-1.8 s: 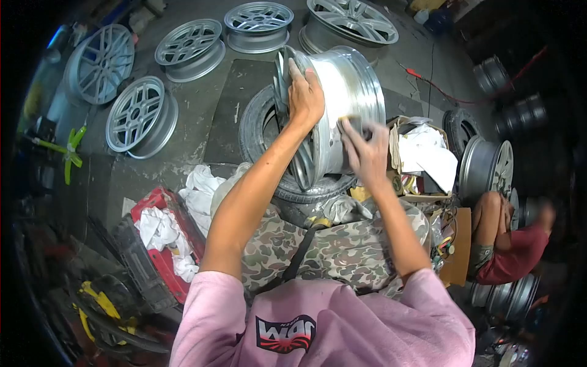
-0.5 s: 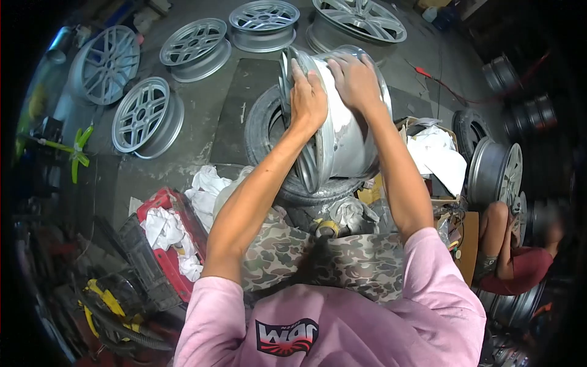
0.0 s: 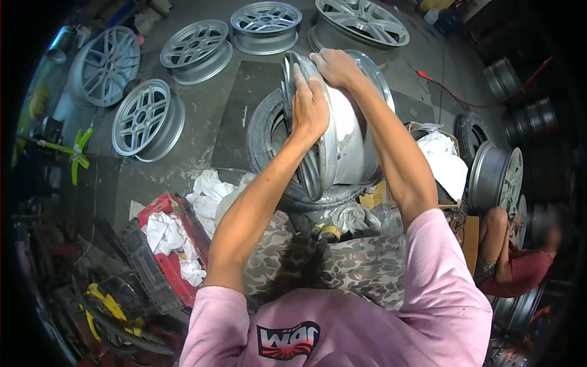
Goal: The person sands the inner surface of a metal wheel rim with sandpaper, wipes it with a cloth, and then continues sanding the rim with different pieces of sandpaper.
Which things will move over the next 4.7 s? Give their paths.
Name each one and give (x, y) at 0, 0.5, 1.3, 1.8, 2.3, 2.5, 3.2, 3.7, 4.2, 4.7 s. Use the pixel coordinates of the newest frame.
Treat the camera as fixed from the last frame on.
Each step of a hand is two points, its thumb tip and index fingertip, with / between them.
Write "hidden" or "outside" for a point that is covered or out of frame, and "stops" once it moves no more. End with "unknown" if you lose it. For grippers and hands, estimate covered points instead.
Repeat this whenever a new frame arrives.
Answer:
silver wheel rim: (338, 121) (337, 122) (342, 119) (343, 122) (343, 123) (344, 121) (343, 119) (344, 120) (344, 117) (351, 122)
folded dark sandpaper: hidden hidden hidden (382, 137) (360, 151) (353, 148) (348, 123) (343, 135) (337, 120) hidden
left hand: (314, 74)/(295, 65) (316, 77)/(296, 66) (314, 78)/(296, 67) (313, 78)/(295, 66) (311, 78)/(295, 66) (312, 79)/(292, 67) (311, 80)/(294, 68) (309, 81)/(294, 70) (295, 79)/(302, 73) (296, 78)/(308, 69)
right hand: (318, 60)/(324, 69) (329, 61)/(333, 63) (335, 94)/(331, 83) (394, 139)/(382, 131) (350, 152)/(360, 157) (345, 146)/(358, 151) (340, 126)/(349, 126) (343, 152)/(346, 137) (340, 130)/(339, 117) (321, 94)/(322, 84)

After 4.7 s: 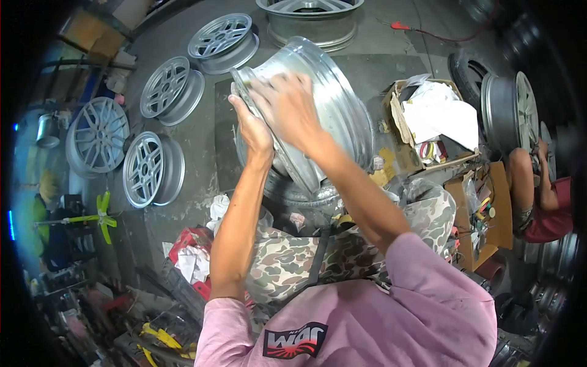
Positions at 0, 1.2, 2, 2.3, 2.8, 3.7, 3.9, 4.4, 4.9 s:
folded dark sandpaper: hidden hidden (317, 125) (300, 125) (304, 134) (325, 148) (312, 144) (355, 143) (357, 149)
left hand: (227, 96)/(243, 77) (230, 97)/(240, 82) (234, 93)/(243, 76) (233, 94)/(242, 78) (234, 94)/(241, 78) (234, 92)/(242, 78) (235, 91)/(240, 78) (290, 115)/(234, 83) (304, 124)/(262, 58)
right hand: (258, 98)/(256, 87) (257, 93)/(257, 83) (325, 138)/(319, 120) (309, 148)/(293, 128) (305, 148)/(295, 134) (336, 159)/(316, 148) (329, 161)/(305, 141) (355, 161)/(349, 140) (359, 153)/(358, 143)

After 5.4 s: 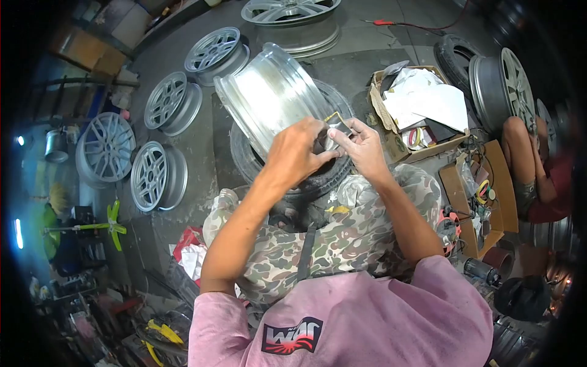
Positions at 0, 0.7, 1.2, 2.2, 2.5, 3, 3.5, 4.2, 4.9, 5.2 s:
silver wheel rim: (275, 105) (275, 105) (275, 105) (278, 114) (278, 115) (278, 116) (273, 118) (276, 117) (279, 114) (277, 112)
folded dark sandpaper: (336, 128) (332, 131) (327, 129) (268, 117) (266, 108) (293, 132) (262, 86) (276, 134) (283, 138) (280, 120)
left hand: (334, 150)/(325, 129) (321, 123)/(318, 130) (283, 102)/(283, 97) (230, 91)/(218, 93) (231, 91)/(217, 93) (230, 91)/(215, 92) (228, 92)/(214, 94) (229, 92)/(215, 93) (231, 92)/(219, 92) (230, 93)/(220, 90)
right hand: (332, 135)/(334, 129) (342, 126)/(328, 124) (327, 137)/(325, 124) (278, 133)/(262, 118) (276, 126)/(263, 112) (300, 142)/(284, 127) (280, 108)/(263, 95) (302, 148)/(268, 133) (303, 148)/(278, 138) (288, 142)/(271, 125)

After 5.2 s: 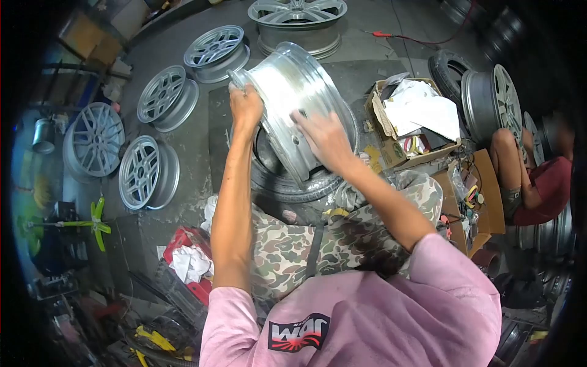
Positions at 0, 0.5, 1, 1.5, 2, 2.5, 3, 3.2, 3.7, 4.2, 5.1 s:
folded dark sandpaper: (300, 115) (303, 130) (271, 88) (291, 119) (322, 139) (275, 94) (278, 104) (278, 96) (284, 115) (295, 115) (285, 78)
right hand: (305, 137)/(292, 119) (317, 143)/(300, 130) (280, 107)/(268, 93) (302, 134)/(288, 122) (326, 150)/(314, 142) (286, 112)/(278, 94) (286, 121)/(279, 105) (287, 112)/(280, 97) (293, 132)/(288, 116) (298, 127)/(295, 114) (295, 90)/(290, 76)

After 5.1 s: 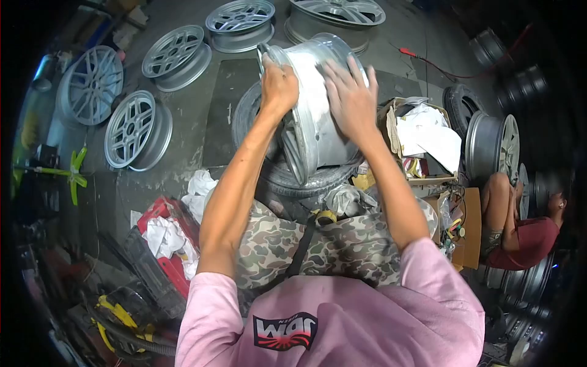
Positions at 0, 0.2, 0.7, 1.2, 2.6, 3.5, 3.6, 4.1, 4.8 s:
silver wheel rim: (317, 105) (314, 105) (319, 109) (321, 110) (311, 129) (344, 118) (335, 116) (328, 116) (322, 111)
folded dark sandpaper: (322, 69) (322, 88) (311, 98) hidden (446, 183) (440, 174) (440, 173) (436, 168) (380, 142)
off-white wiping cloth: (347, 200) (347, 200) (347, 200) (344, 202) (302, 100) (308, 214) stops
left hand: (286, 64)/(264, 57) (281, 64)/(258, 56) (281, 60)/(262, 55) (281, 48)/(260, 40) (312, 62)/(297, 49) (335, 126)/(326, 99) (326, 100)/(316, 79) (312, 70)/(293, 63) (271, 48)/(272, 63)
right hand: (329, 84)/(327, 68) (329, 106)/(327, 87) (320, 116)/(315, 101) (339, 206)/(341, 195) (454, 187)/(445, 183) (357, 182)/(360, 182) (366, 190)/(369, 189) (432, 175)/(432, 176) (380, 146)/(382, 150)

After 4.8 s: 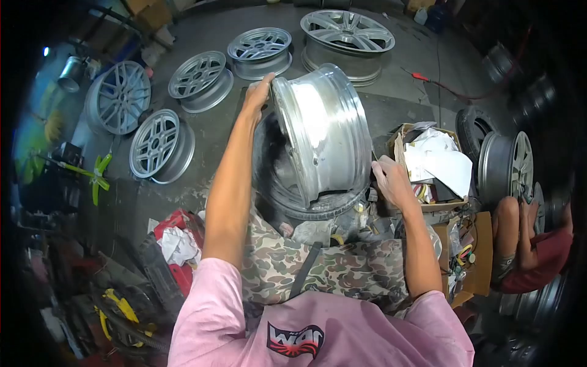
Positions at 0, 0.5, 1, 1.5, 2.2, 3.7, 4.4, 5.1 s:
folded dark sandpaper: (375, 161) (366, 181) (383, 162) (406, 157) (377, 147) (382, 179) (347, 163) (306, 110)
left hand: (274, 74)/(276, 88) (276, 74)/(280, 83) (283, 106)/(282, 111) (316, 122)/(304, 106) (374, 157)/(366, 147) (374, 170)/(373, 171) (311, 126)/(272, 81) (277, 85)/(267, 85)
right hand: (374, 166)/(378, 170) (363, 180)/(370, 183) (380, 164)/(382, 160) (405, 146)/(409, 144) (378, 160)/(378, 156) (379, 177)/(370, 166) (345, 168)/(349, 163) (307, 117)/(310, 114)

